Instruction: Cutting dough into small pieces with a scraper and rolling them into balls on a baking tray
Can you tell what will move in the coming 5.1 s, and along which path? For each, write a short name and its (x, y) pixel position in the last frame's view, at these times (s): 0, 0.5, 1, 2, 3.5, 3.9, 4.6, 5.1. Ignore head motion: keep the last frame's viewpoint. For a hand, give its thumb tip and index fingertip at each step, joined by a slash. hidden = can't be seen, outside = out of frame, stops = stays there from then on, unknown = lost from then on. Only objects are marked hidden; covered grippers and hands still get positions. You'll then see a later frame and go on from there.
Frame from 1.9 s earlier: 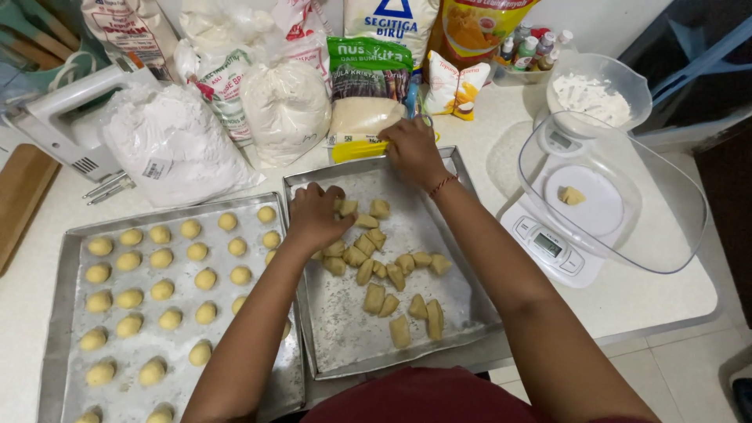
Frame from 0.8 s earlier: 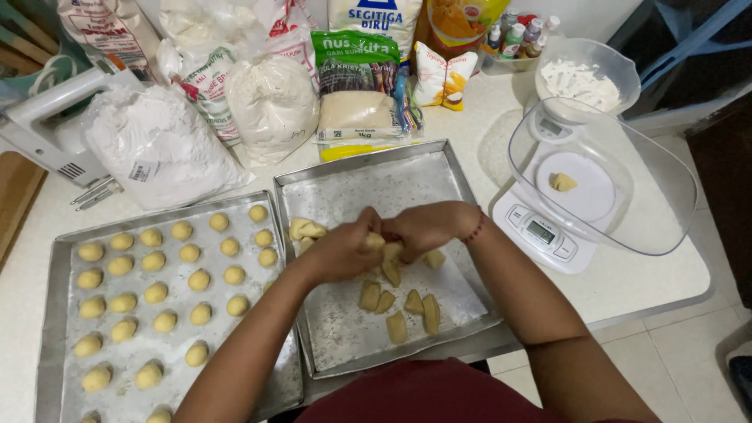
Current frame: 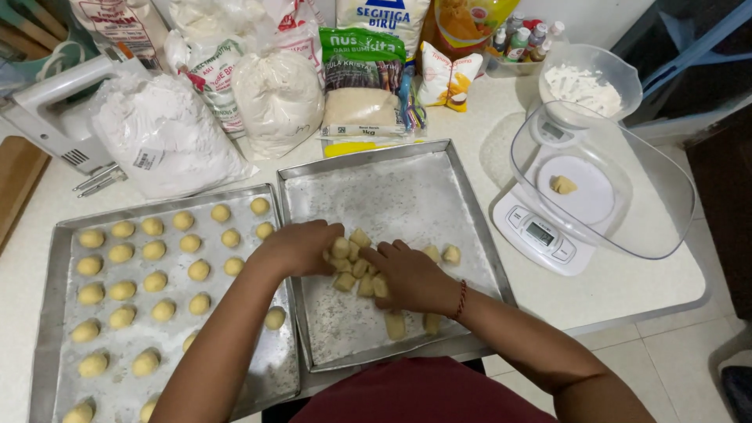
small rounded dough piece: (564, 184) (564, 184) (569, 183) (361, 257) (365, 261) (363, 244) (351, 205) (348, 226)
bunch of cut dough pieces: (382, 276) (397, 290) (400, 295) (391, 294) stops
left hand: (331, 275)/(343, 241) (364, 287)/(387, 247) (363, 274)/(355, 249) (347, 249)/(370, 258) (354, 255)/(371, 262) (376, 248)/(381, 235) (344, 193)/(361, 205) (355, 208)/(352, 195)
right hand: (378, 302)/(361, 253) (440, 274)/(430, 262) (537, 179)/(536, 174) (366, 272)/(358, 246) (378, 266)/(369, 264) (362, 268)/(363, 199) (354, 213)/(348, 198) (346, 232)/(344, 189)

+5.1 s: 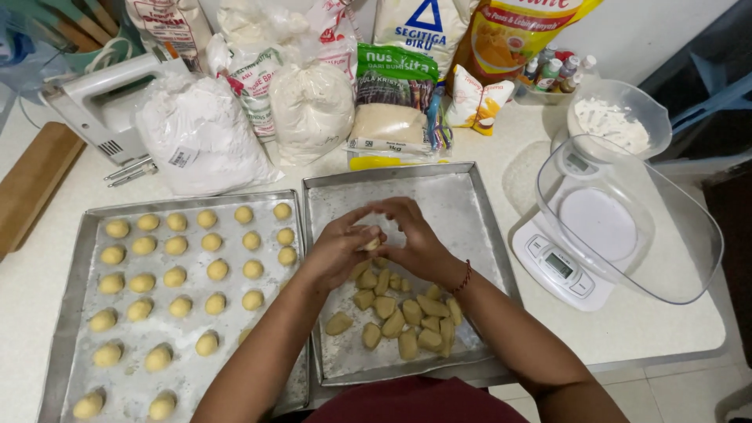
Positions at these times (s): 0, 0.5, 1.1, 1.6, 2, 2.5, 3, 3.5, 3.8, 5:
small rounded dough piece: (371, 242) (376, 227) (367, 239) (377, 232) (373, 229) (376, 233) (375, 226) (371, 227) (370, 231) (376, 231)
left hand: (380, 225)/(376, 210) (371, 214)/(385, 222) (372, 226)/(379, 223) (376, 225)/(386, 232) (370, 215)/(386, 228) (379, 230)/(386, 234) (373, 213)/(388, 222) (374, 219)/(383, 218) (378, 223)/(389, 227) (379, 222)/(382, 239)
right hand: (368, 248)/(371, 206) (381, 227)/(374, 219) (368, 240)/(376, 225) (378, 232)/(380, 228) (383, 231)/(376, 225) (371, 243)/(366, 219) (380, 222)/(376, 218) (374, 232)/(378, 208) (373, 234)/(378, 229) (374, 238)/(374, 230)

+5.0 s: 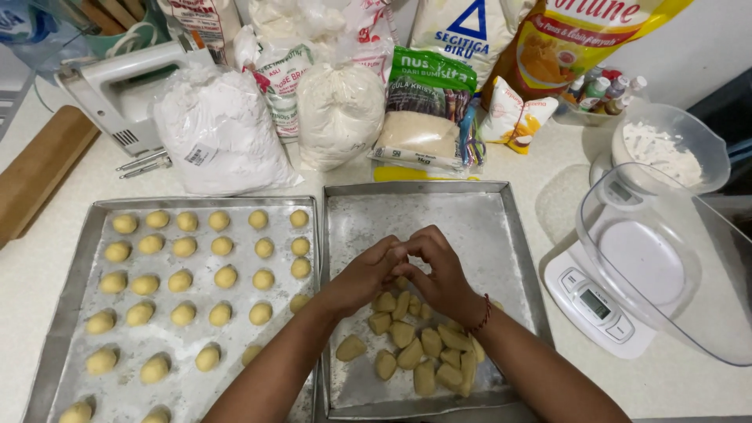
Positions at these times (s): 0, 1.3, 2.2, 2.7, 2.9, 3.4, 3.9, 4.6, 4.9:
small rounded dough piece: (399, 254) (402, 254) (398, 262) (392, 275) (403, 279) (393, 272) (397, 273) (395, 263) (389, 268)
left hand: (404, 245)/(405, 264) (406, 265)/(384, 208) (396, 251)/(410, 254) (400, 276)/(400, 253) (406, 271)/(419, 268) (391, 258)/(403, 267) (401, 266)/(407, 251) (391, 253)/(400, 263) (396, 266)/(402, 272)
right hand: (397, 262)/(398, 253) (400, 256)/(405, 263) (395, 267)/(409, 270) (384, 297)/(406, 282) (401, 277)/(415, 280) (393, 277)/(402, 282) (392, 284)/(397, 271) (397, 273)/(399, 266) (389, 281)/(399, 252)

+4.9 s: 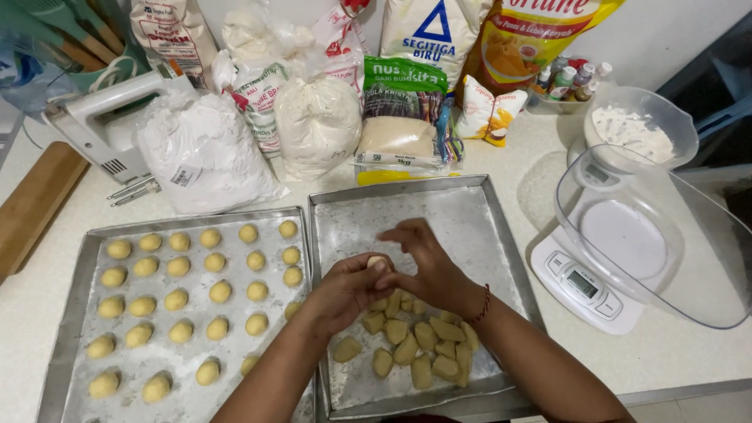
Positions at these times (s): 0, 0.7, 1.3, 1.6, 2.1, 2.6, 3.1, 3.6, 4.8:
small rounded dough piece: (377, 264) (381, 259) (386, 271) (385, 263) (389, 249) stops
left hand: (384, 262)/(391, 267) (374, 248)/(394, 253) (378, 254)/(401, 264) (379, 249)/(397, 255) (375, 249)/(397, 236) (378, 249)/(387, 237) (381, 250)/(386, 239) (381, 253)/(386, 244) (388, 261)/(374, 229)
right hand: (377, 275)/(384, 248) (388, 255)/(381, 249) (386, 257)/(389, 264) (411, 224)/(390, 219) (386, 244)/(397, 263) (413, 226)/(410, 253) (409, 228)/(409, 256) (399, 235)/(401, 255) (404, 233)/(404, 254)

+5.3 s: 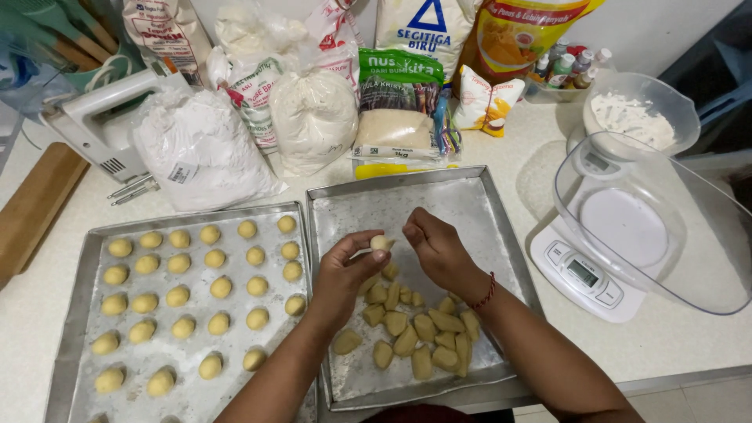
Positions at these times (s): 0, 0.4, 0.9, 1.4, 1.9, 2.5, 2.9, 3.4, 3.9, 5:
small rounded dough piece: (381, 243) (386, 252) (383, 249) (375, 239) (377, 249) (364, 277) (378, 267) (364, 268) (375, 273) (353, 268)
left hand: (383, 255)/(379, 232) (390, 256)/(387, 241) (389, 257)/(385, 242) (377, 244)/(374, 226) (390, 252)/(374, 243) (315, 226)/(388, 217) (348, 212)/(411, 203) (312, 213)/(362, 208) (310, 207)/(378, 192) (326, 225)/(381, 187)
right hand: (409, 218)/(411, 241) (392, 239)/(400, 256) (390, 240)/(396, 256) (402, 223)/(380, 220) (374, 262)/(372, 235) (390, 255)/(370, 208) (367, 267)/(364, 184) (352, 279)/(349, 217) (345, 287)/(330, 221) (337, 309)/(314, 258)

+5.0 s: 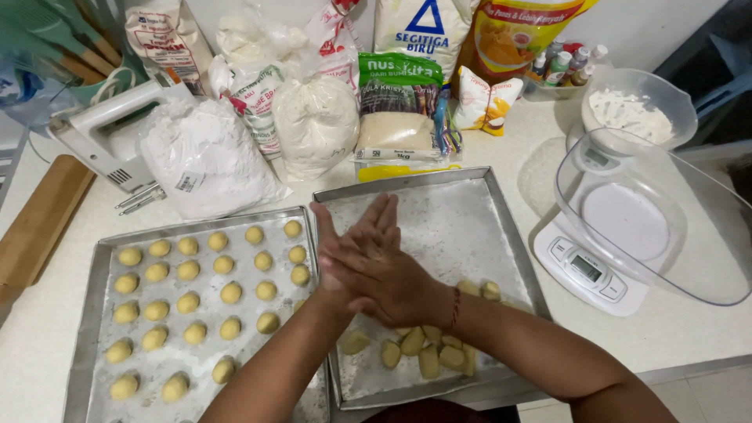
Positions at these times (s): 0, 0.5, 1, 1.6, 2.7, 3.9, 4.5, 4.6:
small rounded dough piece: (358, 268) (356, 257) (365, 205) (331, 214) stops
cut dough chunk: (391, 267) (391, 267) (391, 267) (391, 267) (606, 215) (602, 220) (602, 211) (595, 185)
left hand: (331, 227)/(383, 188) (298, 215)/(377, 202) (273, 229)/(319, 219) (310, 282)/(322, 272) (374, 273)/(374, 260) (379, 288)/(381, 267) (378, 284)/(377, 260) (375, 280)/(374, 253)
right hand: (343, 308)/(320, 260) (381, 226)/(355, 194) (366, 215)/(362, 190) (339, 216)/(329, 208) (609, 217)/(615, 212) (481, 196)/(477, 197) (600, 216)/(604, 208) (587, 188)/(586, 180)

